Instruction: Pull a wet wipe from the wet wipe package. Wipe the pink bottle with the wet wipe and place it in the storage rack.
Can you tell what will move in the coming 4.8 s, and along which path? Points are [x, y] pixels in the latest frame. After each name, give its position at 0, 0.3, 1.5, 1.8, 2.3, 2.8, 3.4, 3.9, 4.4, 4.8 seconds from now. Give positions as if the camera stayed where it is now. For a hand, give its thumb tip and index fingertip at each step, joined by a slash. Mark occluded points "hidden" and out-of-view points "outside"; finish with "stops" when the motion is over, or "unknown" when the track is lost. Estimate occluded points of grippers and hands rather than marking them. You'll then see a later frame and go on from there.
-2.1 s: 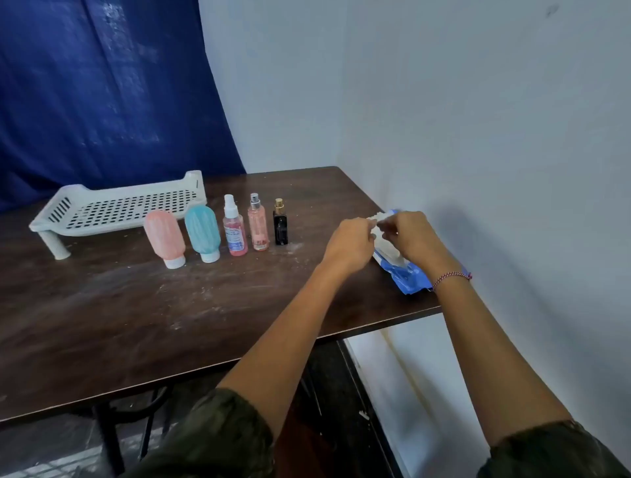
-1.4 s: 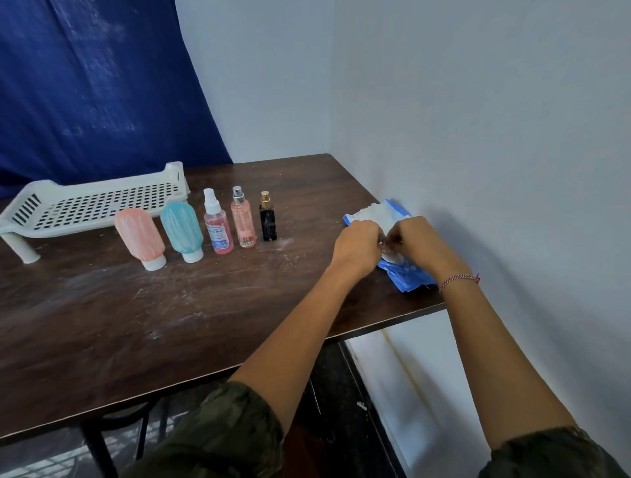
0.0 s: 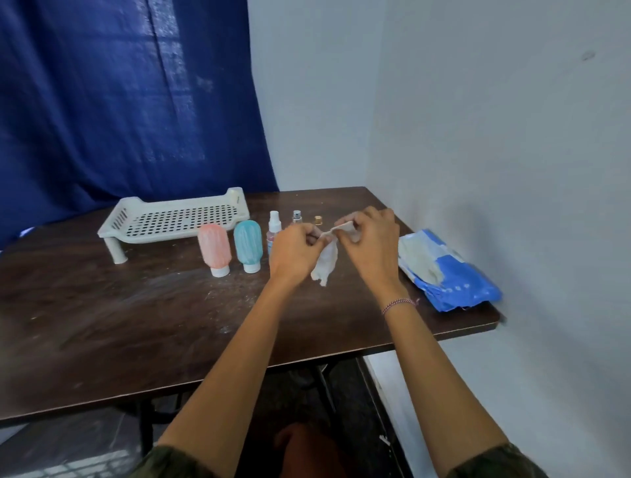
white wet wipe: [326, 256] [265, 270] [238, 263] [239, 262] [246, 261] [256, 249] [234, 243] [221, 247] [217, 256] [219, 263]
pink squeeze bottle with white cap: [215, 248] [215, 248] [215, 248] [215, 249] [215, 266] [218, 269] [219, 270] [221, 273] stops
left hand: [323, 237]/[319, 238] [252, 257]/[260, 255] [206, 239]/[192, 223] [203, 239]/[205, 229] [203, 251]/[207, 243] [211, 251]/[208, 233] [209, 249]/[212, 234] [218, 251]/[228, 238] [218, 254]/[228, 234] [216, 255]/[220, 234]
right hand: [333, 233]/[335, 226] [265, 258]/[272, 263] [244, 260]/[243, 245] [245, 259]/[245, 245] [251, 255]/[251, 242] [262, 245]/[260, 233] [240, 252]/[241, 233] [229, 260]/[224, 238] [224, 263]/[221, 243] [217, 270]/[221, 255]

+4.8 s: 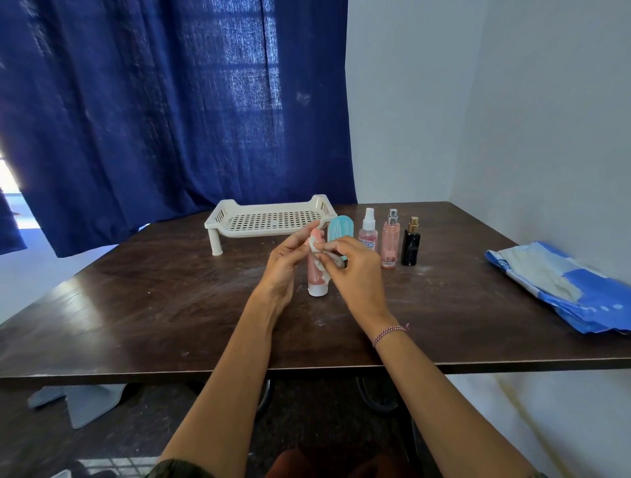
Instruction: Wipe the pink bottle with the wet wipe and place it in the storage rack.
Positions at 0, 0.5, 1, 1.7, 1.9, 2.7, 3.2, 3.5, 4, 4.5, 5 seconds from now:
white wet wipe: [317, 251] [313, 257] [306, 266] [308, 269] [306, 267] [321, 271] [335, 266] [334, 269] [311, 272] [315, 270] [309, 263]
pink squeeze bottle with white cap: [317, 264] [314, 264] [311, 259] stops
left hand: [313, 245]/[320, 223] [310, 237]/[310, 222] [307, 236]/[310, 223] [297, 236]/[301, 222] [296, 236]/[301, 223] [293, 235]/[300, 223] [293, 235]/[299, 221] [292, 238]/[300, 222] [290, 238]/[297, 222] [292, 239]/[299, 224] [292, 239]/[305, 225]
right hand: [315, 258]/[319, 244] [311, 263]/[316, 251] [312, 269]/[311, 260] [314, 272]/[312, 262] [313, 271]/[309, 260] [319, 259]/[324, 247] [328, 246]/[327, 245] [334, 263]/[334, 241] [306, 278]/[309, 264] [315, 271]/[314, 256] [315, 268]/[309, 258]

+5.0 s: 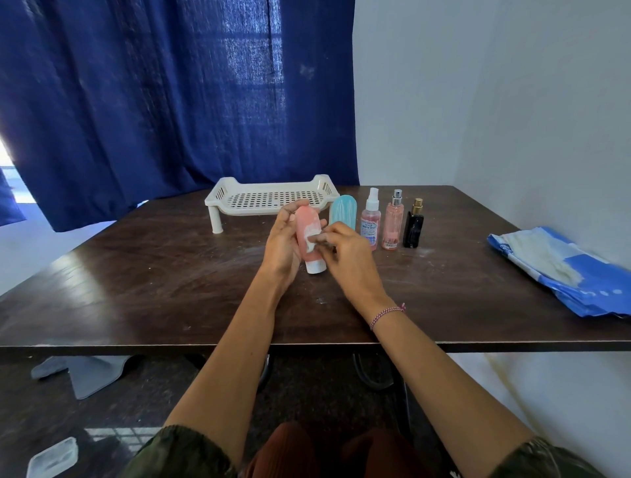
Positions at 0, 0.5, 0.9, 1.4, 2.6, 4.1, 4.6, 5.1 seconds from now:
white wet wipe: [312, 241] [314, 236] [314, 235] [310, 239] [324, 209] [329, 241] [331, 216] [331, 235]
left hand: [295, 217]/[308, 203] [303, 218]/[319, 207] [305, 215]/[319, 210] [307, 217]/[317, 211] [316, 214]/[314, 194] [308, 216]/[313, 214] [308, 212]/[310, 213] [304, 212]/[307, 209]
right hand: [317, 247]/[311, 237] [320, 242]/[315, 233] [322, 242]/[318, 230] [315, 247]/[310, 237] [328, 219]/[327, 203] [335, 249]/[330, 245] [334, 222]/[331, 219] [335, 240]/[333, 235]

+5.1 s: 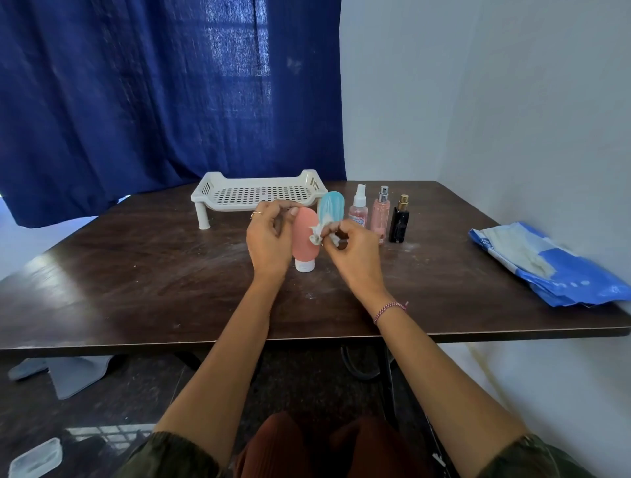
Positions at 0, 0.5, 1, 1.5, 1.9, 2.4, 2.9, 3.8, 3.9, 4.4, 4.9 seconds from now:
white wet wipe: [319, 232] [314, 252] [327, 235] [313, 258] [314, 259] [311, 248] [310, 244] [299, 246] [299, 244] [312, 233] [313, 222]
left hand: [293, 209]/[296, 205] [309, 211]/[298, 208] [312, 211]/[302, 202] [302, 210]/[303, 205] [297, 216]/[303, 208] stops
right hand: [324, 237]/[322, 232] [318, 257]/[315, 254] [326, 240]/[331, 222] [316, 260]/[311, 249] [317, 256]/[313, 248] [314, 250]/[312, 241] [311, 244]/[314, 231] [300, 247]/[299, 237] [302, 245]/[301, 235] [312, 235]/[316, 223] [312, 222]/[317, 213]

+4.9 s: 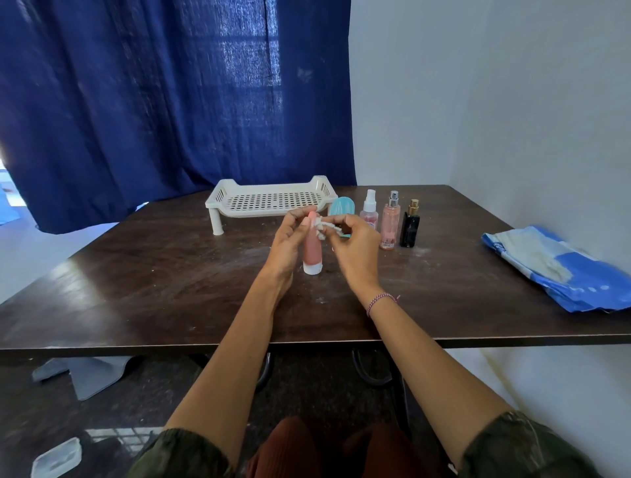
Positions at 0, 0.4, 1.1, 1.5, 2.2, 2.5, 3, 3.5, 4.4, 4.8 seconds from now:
white wet wipe: [323, 228] [319, 229] [320, 219] [313, 222] [328, 233] [325, 243] [317, 265] [327, 220] [329, 212] [328, 255]
right hand: [323, 227]/[327, 218] [315, 228]/[320, 218] [325, 223]/[323, 211] [318, 231]/[314, 211] [328, 238]/[332, 227] [324, 246]/[328, 237] [322, 265]/[321, 256] [331, 227]/[333, 215] [332, 220]/[336, 209] [330, 259]/[329, 251]

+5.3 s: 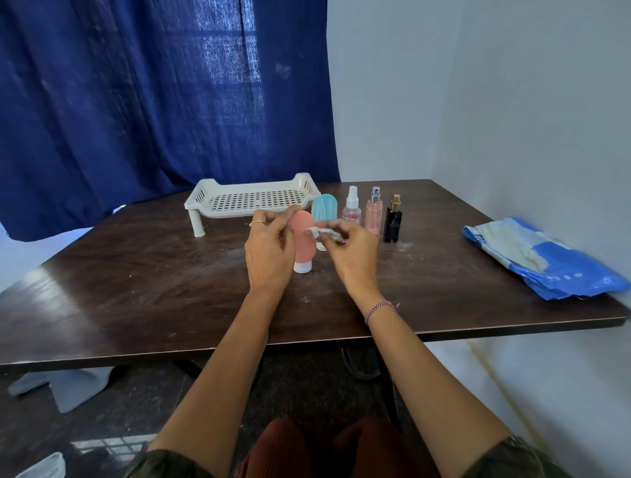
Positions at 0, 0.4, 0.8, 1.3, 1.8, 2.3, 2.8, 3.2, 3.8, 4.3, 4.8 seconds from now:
white wet wipe: [320, 233] [317, 235] [314, 255] [322, 217] [331, 216] [326, 226] [324, 240] [342, 215] [329, 224] [321, 229] [316, 213]
pink squeeze bottle with white cap: [303, 239] [302, 240] [297, 238] [309, 241] [317, 234] [311, 239] [291, 225] [302, 219] [293, 221] stops
left hand: [285, 225]/[292, 202] [289, 224]/[291, 201] [301, 222]/[291, 201] [319, 231]/[309, 205] [322, 228]/[326, 208] [309, 225]/[309, 218] [273, 212]/[270, 206] [276, 220]/[275, 209] [290, 219]/[264, 197] [290, 222]/[270, 194] [281, 216]/[278, 210]
right hand: [316, 231]/[320, 220] [318, 236]/[318, 225] [318, 256]/[315, 246] [329, 225]/[330, 214] [334, 221]/[335, 212] [327, 229]/[329, 224] [327, 242]/[329, 235] [340, 226]/[339, 220] [329, 224]/[334, 214] [328, 222]/[329, 213] [320, 224]/[321, 210]

